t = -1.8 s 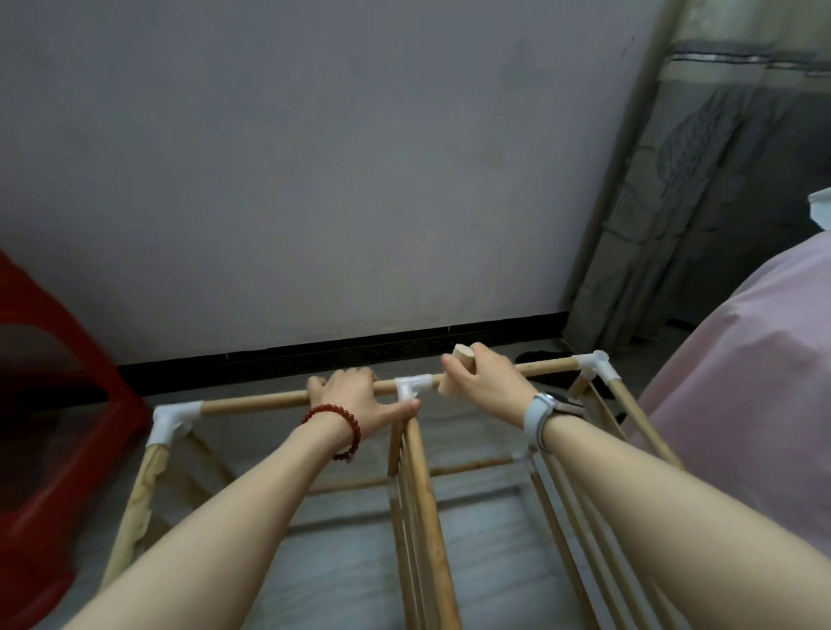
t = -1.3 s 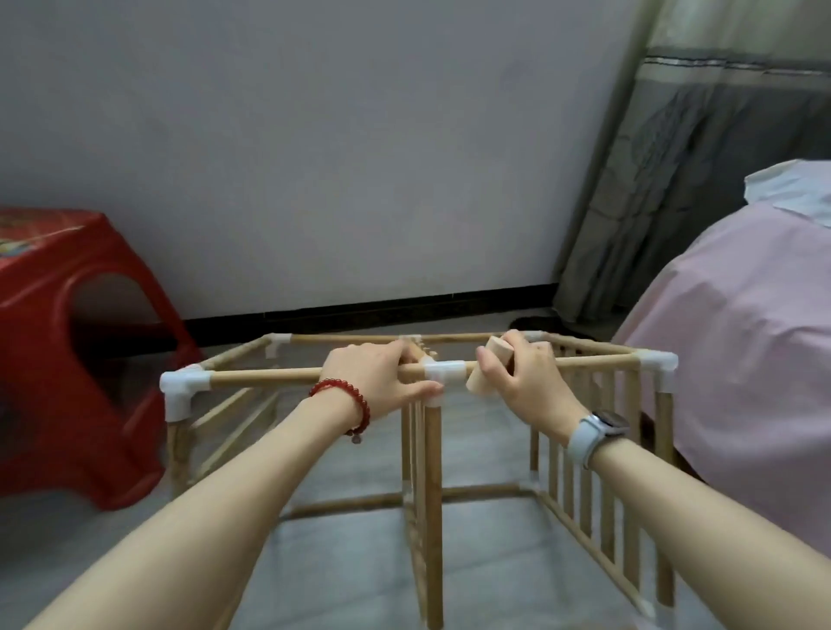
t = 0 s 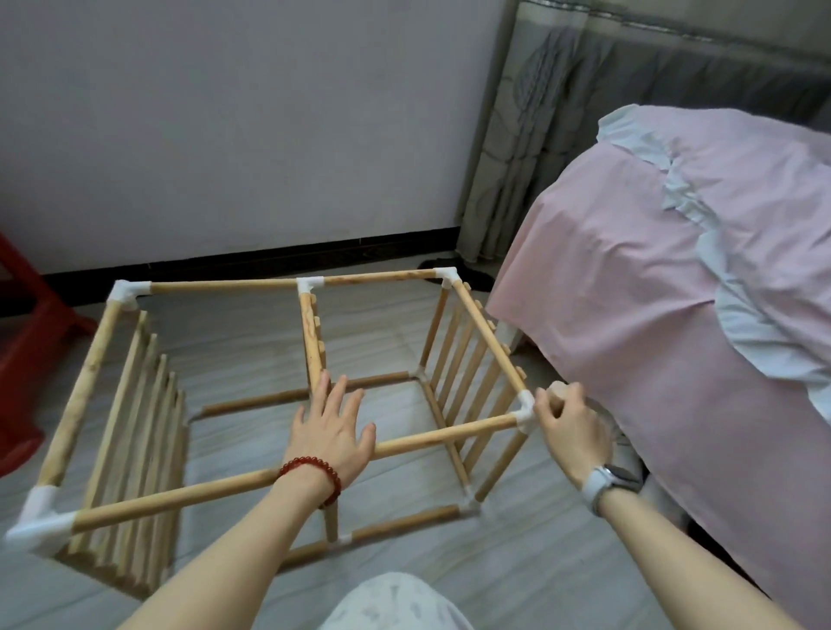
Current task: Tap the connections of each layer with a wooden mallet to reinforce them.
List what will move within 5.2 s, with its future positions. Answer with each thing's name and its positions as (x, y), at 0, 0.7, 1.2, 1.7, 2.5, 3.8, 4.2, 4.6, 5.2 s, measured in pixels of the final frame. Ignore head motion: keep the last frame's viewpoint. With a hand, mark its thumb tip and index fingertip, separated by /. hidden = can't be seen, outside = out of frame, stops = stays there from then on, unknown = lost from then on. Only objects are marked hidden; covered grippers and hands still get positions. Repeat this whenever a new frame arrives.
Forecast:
three-tier slatted wooden shelf: (319, 422) (319, 422) (319, 422) (319, 422) (319, 422) (319, 422) (319, 422) (315, 346) (285, 240)
small wooden mallet: (560, 403) (350, 392) (31, 470) (67, 346) (129, 259) (463, 202) (463, 259) (466, 265) (398, 38)
left hand: (373, 416)/(361, 379) (107, 464)/(93, 420) (15, 575)/outside outside (123, 316)/(116, 301) (370, 286)/(359, 258) (372, 285)/(362, 267) (362, 265)/(356, 270) (260, 139)/(253, 141)
right hand: (539, 379)/(561, 395) (286, 382)/(311, 387) outside (8, 350)/(60, 355) (100, 258)/(134, 253) (443, 199)/(459, 210) (451, 252)/(462, 266) (457, 247)/(458, 267) (383, 10)/(399, 41)

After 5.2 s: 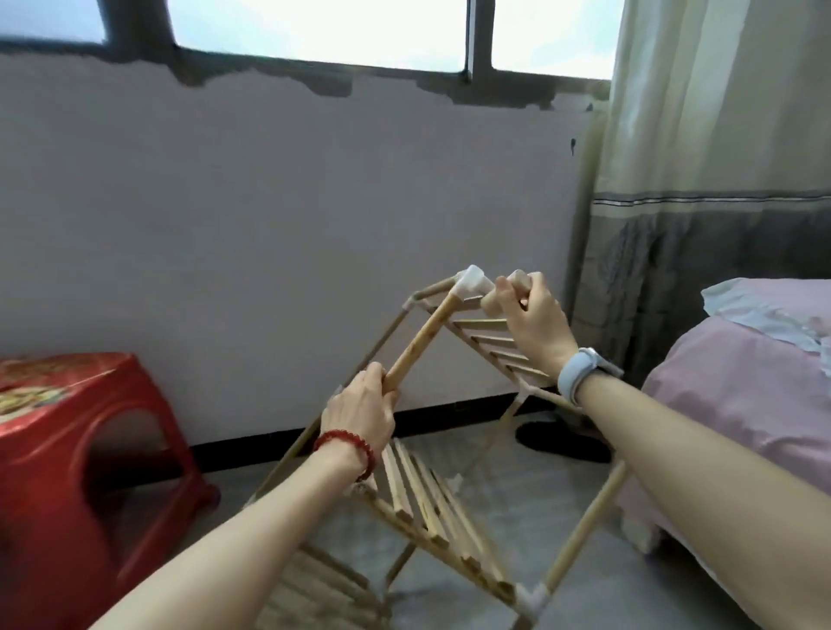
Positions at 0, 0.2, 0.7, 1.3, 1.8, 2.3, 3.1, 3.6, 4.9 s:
three-tier slatted wooden shelf: (422, 500) (407, 544) (317, 587) (313, 622) outside outside outside outside outside
small wooden mallet: (509, 292) (493, 321) (428, 412) (544, 393) (601, 323) (540, 384) (439, 470) (520, 424) (449, 550)
left hand: (393, 380)/(387, 382) (406, 443)/(385, 436) (359, 482)/(351, 396) (461, 500)/(426, 434) (458, 495)/(423, 436) (452, 511)/(423, 444) outside/(251, 522) (487, 557)/(456, 471) (211, 523)/(213, 540)
right hand: (496, 278)/(508, 291) (500, 297)/(489, 312) (408, 352)/(399, 383) (503, 387)/(538, 383) (577, 298)/(606, 294) (501, 368)/(530, 370) (431, 434)/(445, 470) (486, 406)/(512, 409) (421, 534)/(427, 525)

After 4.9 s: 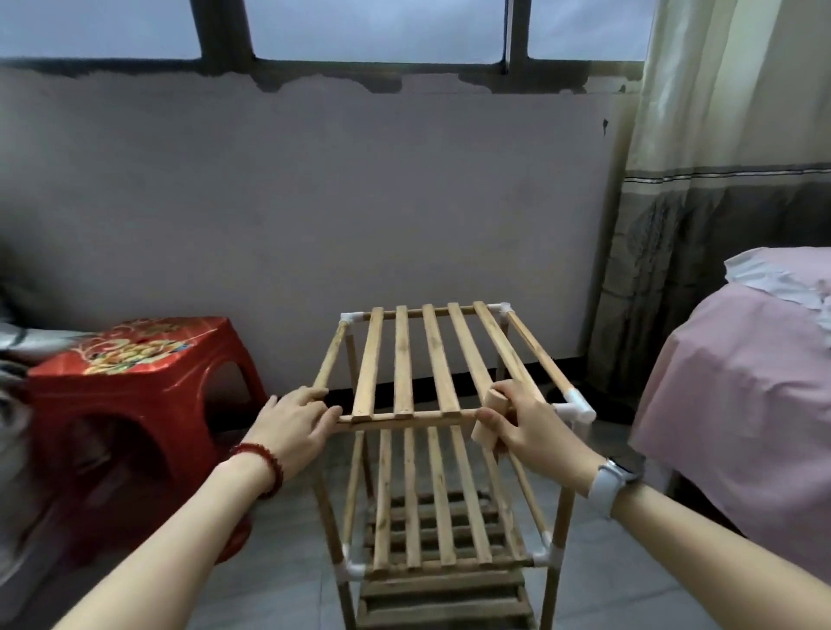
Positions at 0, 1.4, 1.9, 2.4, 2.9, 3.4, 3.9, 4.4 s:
three-tier slatted wooden shelf: (441, 487) (454, 469) (454, 469) (461, 480) (439, 464) (439, 452) (428, 457) (428, 457)
small wooden mallet: (496, 418) (669, 268) (632, 404) (525, 422) (555, 374) (601, 349) (604, 285) (563, 405)
left hand: (335, 407)/(332, 422) (555, 429)/(542, 362) (542, 428)/(538, 366) (373, 398)/(362, 396) (457, 458)/(472, 414) (524, 447)/(495, 363) (505, 430)/(494, 363) (492, 425)/(492, 363)
right hand: (477, 408)/(481, 405) (635, 254)/(655, 281) (593, 393)/(618, 411) (471, 416)/(497, 408) (533, 362)/(555, 365) (538, 334)/(569, 342) (569, 280)/(585, 300) (528, 395)/(550, 416)

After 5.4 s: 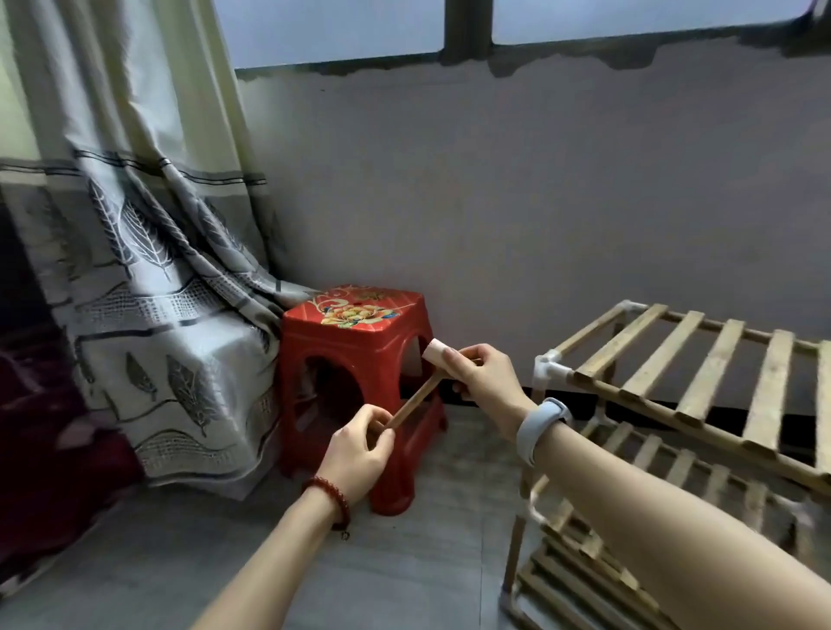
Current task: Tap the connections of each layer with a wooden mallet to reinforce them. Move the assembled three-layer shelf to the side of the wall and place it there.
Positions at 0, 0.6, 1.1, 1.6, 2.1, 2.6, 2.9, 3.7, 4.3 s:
three-tier slatted wooden shelf: (675, 494) (675, 494) (675, 494) (675, 494) (637, 527) (661, 499) (685, 455) (675, 495) (664, 504)
small wooden mallet: (415, 397) (386, 526) (384, 557) (375, 566) stops
left hand: (391, 429)/(395, 428) (365, 529)/(366, 528) (377, 569)/(371, 544) outside/(517, 609) outside outside (624, 616)/(613, 598) (648, 541)/(640, 537) (553, 571)/(527, 550)
right hand: (438, 346)/(449, 359) (401, 505)/(407, 516) (411, 544)/(412, 543) outside outside outside outside (741, 592)/(750, 597) outside

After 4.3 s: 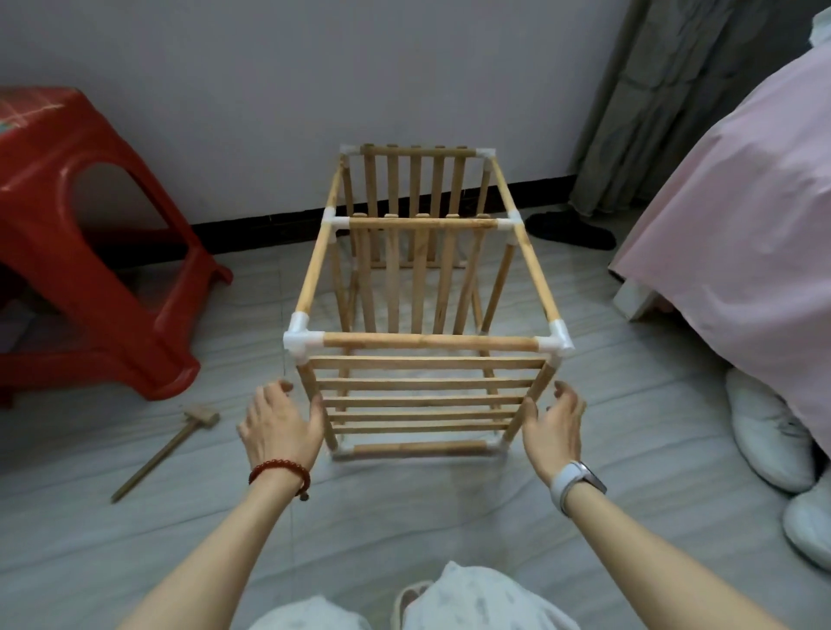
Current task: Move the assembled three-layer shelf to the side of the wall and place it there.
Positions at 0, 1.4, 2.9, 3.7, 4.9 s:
three-tier slatted wooden shelf: (418, 292) (419, 232) outside hidden hidden
left hand: (316, 397)/(289, 387) (343, 73)/(278, 41) outside unknown
right hand: (528, 399)/(551, 383) (573, 62)/(601, 18) outside unknown

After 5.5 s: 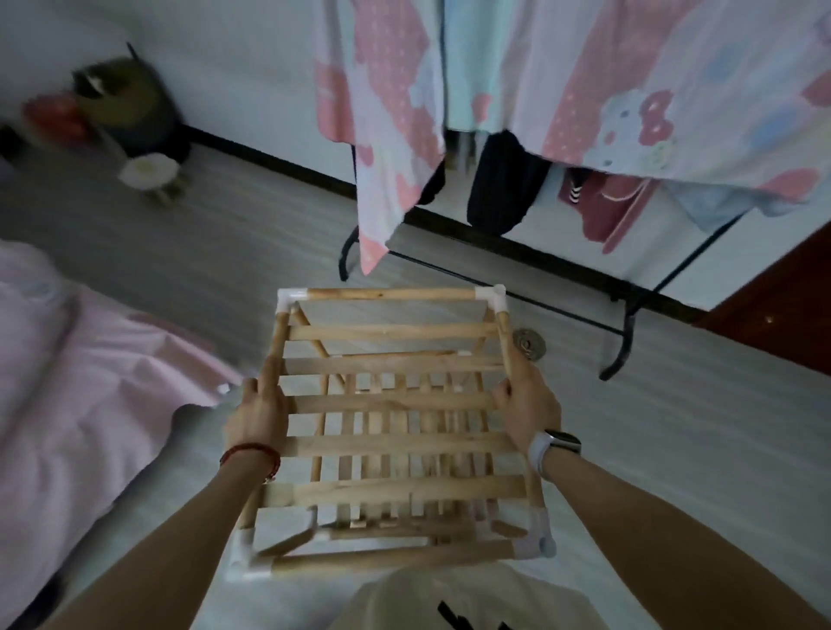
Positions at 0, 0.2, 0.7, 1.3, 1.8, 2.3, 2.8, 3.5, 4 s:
three-tier slatted wooden shelf: (393, 429) (354, 364) (234, 240) (160, 115) (139, 59) (154, 50) (179, 73) (206, 84) (210, 87)
left hand: (270, 386)/(272, 353) (232, 344)/(229, 300) (139, 241)/(126, 220) (83, 115)/(72, 97) (73, 41)/(71, 37) (112, 38)/(112, 38) (155, 59)/(157, 61) (187, 71)/(190, 73) (192, 74)/(197, 66)
right hand: (507, 375)/(509, 331) (446, 303)/(444, 267) (301, 185)/(297, 167) (209, 76)/(208, 63) (185, 35)/(191, 28) (201, 45)/(205, 37) (219, 73)/(228, 70) (241, 87)/(252, 84) (242, 99)/(257, 90)

